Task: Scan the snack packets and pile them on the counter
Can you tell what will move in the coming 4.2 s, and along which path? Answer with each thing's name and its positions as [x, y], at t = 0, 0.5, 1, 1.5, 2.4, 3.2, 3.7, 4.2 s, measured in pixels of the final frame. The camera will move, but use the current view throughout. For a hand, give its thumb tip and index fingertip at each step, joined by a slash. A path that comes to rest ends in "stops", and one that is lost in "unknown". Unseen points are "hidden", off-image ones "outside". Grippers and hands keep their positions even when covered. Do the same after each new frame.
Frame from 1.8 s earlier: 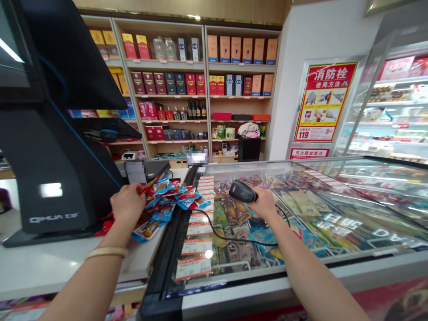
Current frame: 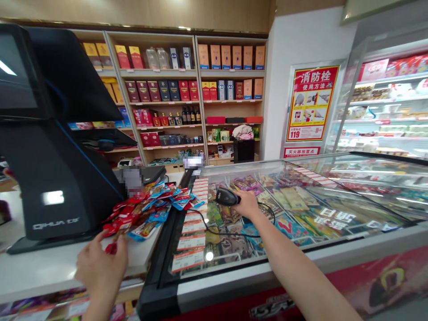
black handheld barcode scanner: [227, 197] [227, 195] [227, 194] [227, 193] [228, 194] [241, 183] stops
long red snack packet: [114, 244] [137, 223] [160, 203] [200, 186] [204, 191] [239, 202] stops
right hand: [232, 205]/[231, 200] [232, 203]/[231, 197] [233, 202]/[231, 195] [232, 202]/[232, 193] [233, 202]/[233, 194] [243, 191]/[245, 188] stops

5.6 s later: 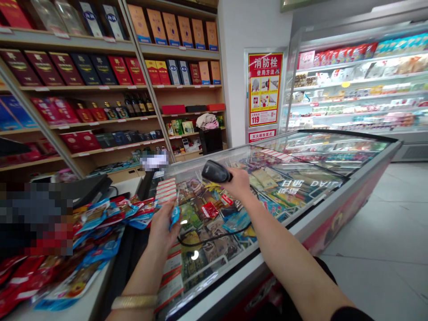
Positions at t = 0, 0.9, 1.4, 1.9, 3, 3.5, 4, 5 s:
black handheld barcode scanner: [216, 172] [236, 166] [231, 169] [229, 167] [187, 219] [186, 219] [238, 163] [234, 168]
blue snack packet: [172, 216] [211, 208] stops
blue snack packet: hidden [117, 214] [117, 214] [149, 193] [147, 224] [174, 211] [194, 201] [213, 199]
left hand: [176, 202]/[176, 198] [166, 207]/[167, 199] [154, 216]/[146, 216] [145, 203]/[135, 196] [161, 204]/[150, 202] unknown
right hand: [220, 182]/[221, 178] [238, 174]/[241, 172] [233, 176]/[236, 172] [232, 175]/[234, 173] [197, 223]/[193, 212] [198, 223]/[193, 213] [239, 171]/[242, 169] [234, 175]/[237, 172]

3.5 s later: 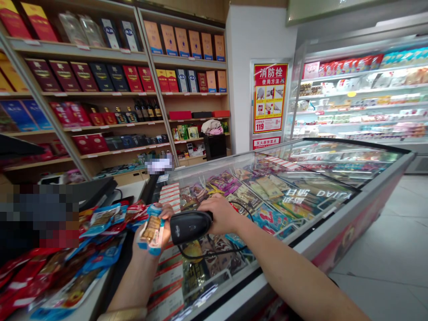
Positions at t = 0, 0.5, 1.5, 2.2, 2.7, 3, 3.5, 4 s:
black handheld barcode scanner: [190, 226] [243, 170] [239, 174] [235, 177] [234, 175] [231, 175] [206, 194] [204, 195]
blue snack packet: [178, 217] [198, 208] [217, 207] stops
blue snack packet: [102, 220] [102, 220] [102, 220] [110, 214] [128, 191] [165, 189] [175, 195] [176, 197]
right hand: [201, 232]/[197, 221] [244, 178]/[247, 176] [239, 182]/[242, 179] [238, 185]/[239, 181] [238, 184]/[239, 181] [235, 183]/[236, 180] [211, 202]/[212, 198] [210, 203]/[210, 200]

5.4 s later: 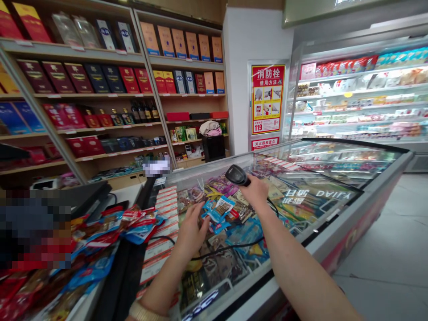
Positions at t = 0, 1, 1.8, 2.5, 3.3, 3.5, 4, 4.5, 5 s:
black handheld barcode scanner: [237, 176] [227, 181] [221, 185] [198, 215] [218, 185] [234, 175] [233, 176] [231, 178] [230, 179]
blue snack packet: [107, 224] [110, 223] [131, 230] [153, 238] [173, 230] [200, 231] [219, 219] [231, 230] [231, 230]
left hand: [206, 217]/[206, 203] [127, 222]/[121, 223] unknown
right hand: [238, 183]/[241, 179] [229, 190]/[233, 188] [225, 194]/[223, 188] [207, 223]/[203, 218] [221, 196]/[222, 191] [233, 183]/[237, 180] [234, 185]/[237, 180] [233, 186]/[236, 184] [232, 188]/[234, 184]

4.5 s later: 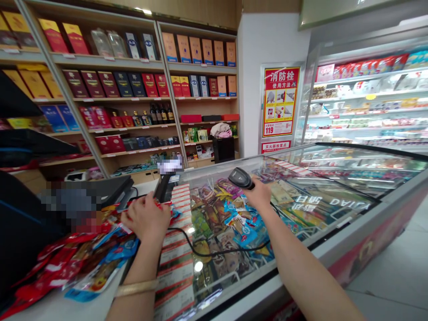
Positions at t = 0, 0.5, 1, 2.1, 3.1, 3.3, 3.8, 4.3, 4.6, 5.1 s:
black handheld barcode scanner: [241, 179] [240, 180] [240, 178] [215, 199] [236, 180] [234, 182] [232, 183] [231, 185] stops
red snack packet: [163, 208] [158, 208] [163, 204] [196, 199] [222, 217] [220, 221] stops
red snack packet: hidden hidden hidden [150, 210] [150, 210] [150, 210] [149, 208] [149, 206] [149, 207] [147, 201]
left hand: [167, 204]/[161, 198] [150, 212]/[146, 212] [158, 197]/[157, 198] [197, 203]/[192, 196] [218, 215]/[215, 200] [193, 206]/[192, 195] [161, 210]/[157, 208] [152, 213]/[153, 220] [155, 214]/[154, 210] [142, 202]/[144, 200]
right hand: [242, 187]/[245, 185] [241, 188]/[244, 185] [240, 186]/[243, 182] [222, 209]/[222, 203] [237, 189]/[239, 184] [237, 190]/[239, 186] [236, 193]/[237, 188] [235, 195]/[237, 191] stops

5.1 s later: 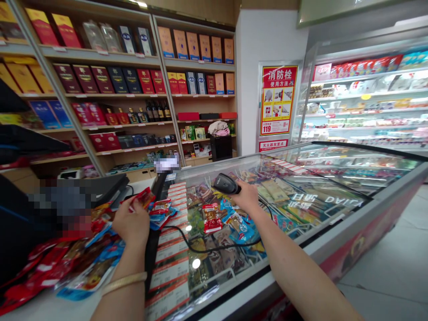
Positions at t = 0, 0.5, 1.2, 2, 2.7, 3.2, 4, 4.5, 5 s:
black handheld barcode scanner: [226, 185] [225, 185] [203, 213] [229, 181] [238, 176] [235, 178] [227, 182] [215, 195] [214, 196]
red snack packet: [142, 200] [153, 208] [171, 213] [192, 212] [210, 211] stops
red snack packet: [160, 208] [160, 208] [160, 208] [160, 208] [160, 208] [162, 208] [181, 200] [181, 200] [191, 201]
left hand: [137, 201]/[139, 199] [161, 200]/[154, 201] [183, 210]/[175, 212] unknown
right hand: [230, 194]/[232, 190] [228, 195]/[229, 191] [211, 218]/[208, 209] [233, 190]/[233, 185] [240, 185]/[243, 182] [236, 186]/[240, 182] [231, 192]/[232, 187] [221, 203]/[221, 201] [222, 203]/[219, 201]

